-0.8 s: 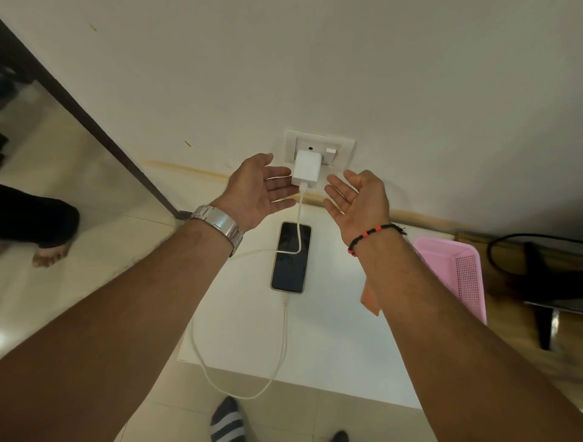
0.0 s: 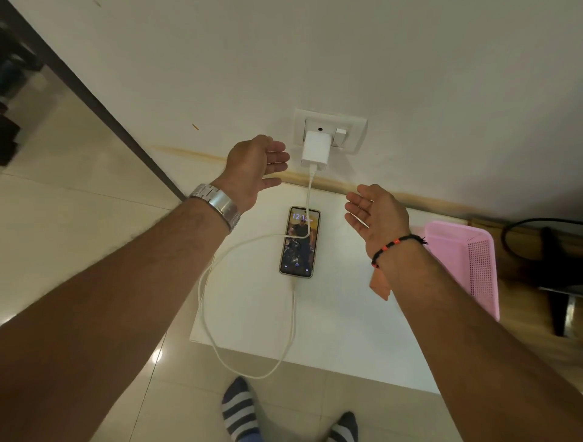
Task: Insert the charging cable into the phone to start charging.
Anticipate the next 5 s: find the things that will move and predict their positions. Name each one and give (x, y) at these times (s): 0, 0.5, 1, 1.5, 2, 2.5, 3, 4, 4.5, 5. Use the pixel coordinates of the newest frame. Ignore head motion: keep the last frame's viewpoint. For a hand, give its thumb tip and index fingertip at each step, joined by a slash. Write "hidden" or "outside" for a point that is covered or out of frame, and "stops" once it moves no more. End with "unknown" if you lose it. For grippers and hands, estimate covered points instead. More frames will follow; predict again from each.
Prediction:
white charging cable: (201, 292) (201, 292) (201, 292) (201, 292) (201, 292) (201, 292) (201, 292) (206, 267) (214, 232) (215, 233)
left hand: (267, 144)/(283, 151) (267, 143)/(283, 150) (283, 161)/(285, 148) (283, 173)/(289, 146) (283, 175)/(290, 146) (281, 183)/(288, 156) (265, 219)/(264, 213) (223, 234)/(216, 241) (236, 172)/(236, 173) (243, 172)/(247, 181)
right hand: (362, 190)/(354, 191) (362, 189)/(353, 189) (359, 188)/(352, 188) (356, 187)/(350, 188) (356, 185)/(349, 186) (354, 187)/(348, 186) (333, 226)/(332, 221) (309, 211)/(308, 206) (309, 245)/(310, 240) (294, 283)/(296, 291)

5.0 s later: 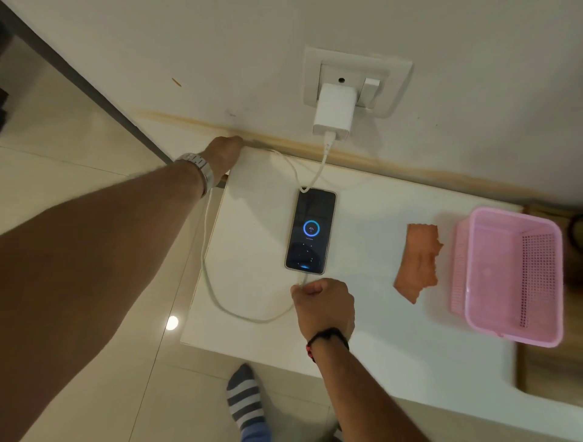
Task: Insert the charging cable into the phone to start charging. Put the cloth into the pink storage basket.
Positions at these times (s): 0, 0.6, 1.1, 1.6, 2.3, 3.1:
left hand: (241, 144)/(245, 155) (330, 252)/(292, 228) (331, 252)/(293, 221) (307, 242)/(274, 238) (350, 286)/(344, 291) (420, 242)/(411, 237)
right hand: (300, 281)/(302, 291) (294, 291)/(294, 301) (308, 295)/(297, 297) (299, 299)/(307, 303) (397, 309)/(396, 310) (422, 285)/(414, 290)

